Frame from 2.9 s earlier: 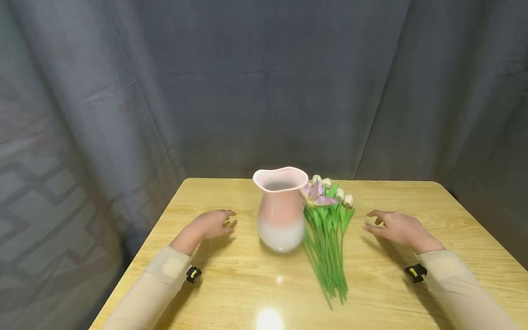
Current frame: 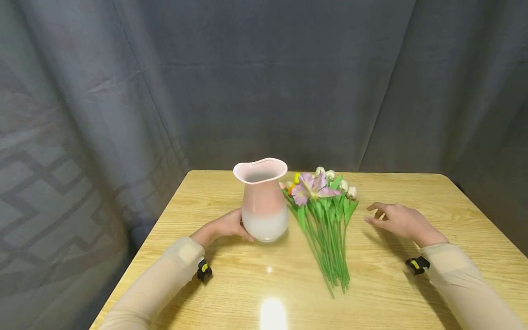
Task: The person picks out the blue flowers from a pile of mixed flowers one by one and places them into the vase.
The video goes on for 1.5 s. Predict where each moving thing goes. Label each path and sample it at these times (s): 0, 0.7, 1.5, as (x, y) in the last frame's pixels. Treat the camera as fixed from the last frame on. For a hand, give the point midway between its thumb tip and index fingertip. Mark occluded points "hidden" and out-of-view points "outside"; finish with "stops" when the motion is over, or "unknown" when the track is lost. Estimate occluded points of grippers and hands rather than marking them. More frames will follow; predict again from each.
right hand: (373, 216) (371, 217) (329, 213)

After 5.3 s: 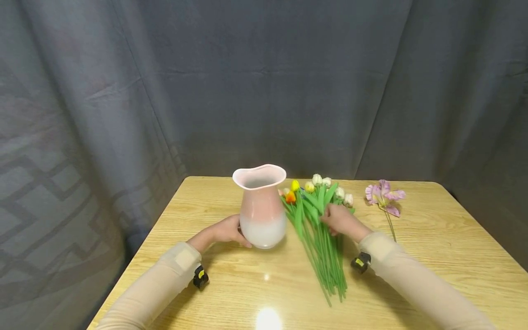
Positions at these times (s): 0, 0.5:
white tulip: (323, 207) (337, 186)
right hand: (327, 221) (339, 196)

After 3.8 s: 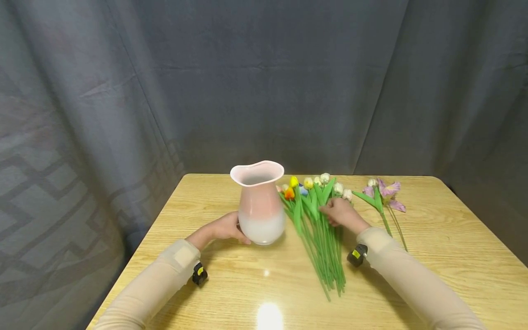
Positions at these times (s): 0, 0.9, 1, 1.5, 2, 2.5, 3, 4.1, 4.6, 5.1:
white tulip: (323, 204) (356, 171) (365, 165) (389, 169) (383, 187) (382, 198) (378, 204) hidden (368, 208) (368, 208)
right hand: (328, 212) (361, 172) (370, 166) (395, 169) (391, 190) (390, 204) (388, 211) (352, 199) (321, 215) (319, 216)

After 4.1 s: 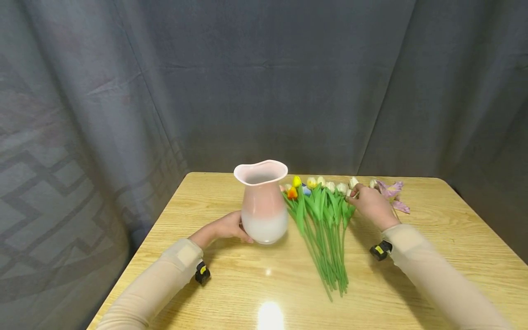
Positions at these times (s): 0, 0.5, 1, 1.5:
yellow and white tulip: (318, 206) (318, 206) (318, 207) (327, 188)
right hand: (355, 200) (324, 215) (322, 217) (331, 191)

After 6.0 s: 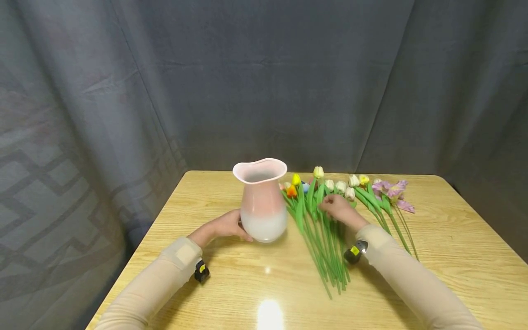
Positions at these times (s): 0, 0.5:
pale yellow tulip: (320, 202) (334, 173)
right hand: (324, 207) (340, 173)

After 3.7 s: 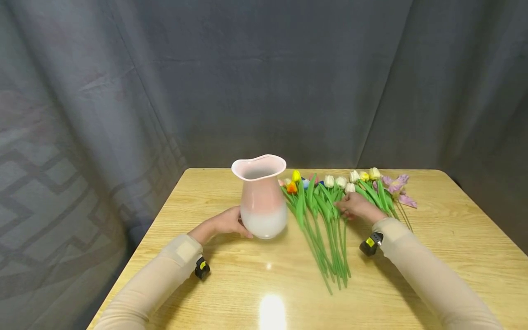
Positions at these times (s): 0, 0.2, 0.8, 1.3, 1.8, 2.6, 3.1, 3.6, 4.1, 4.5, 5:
white tulip: (337, 204) (336, 204) (337, 199) (351, 174) (399, 155) (392, 186) (390, 193) stops

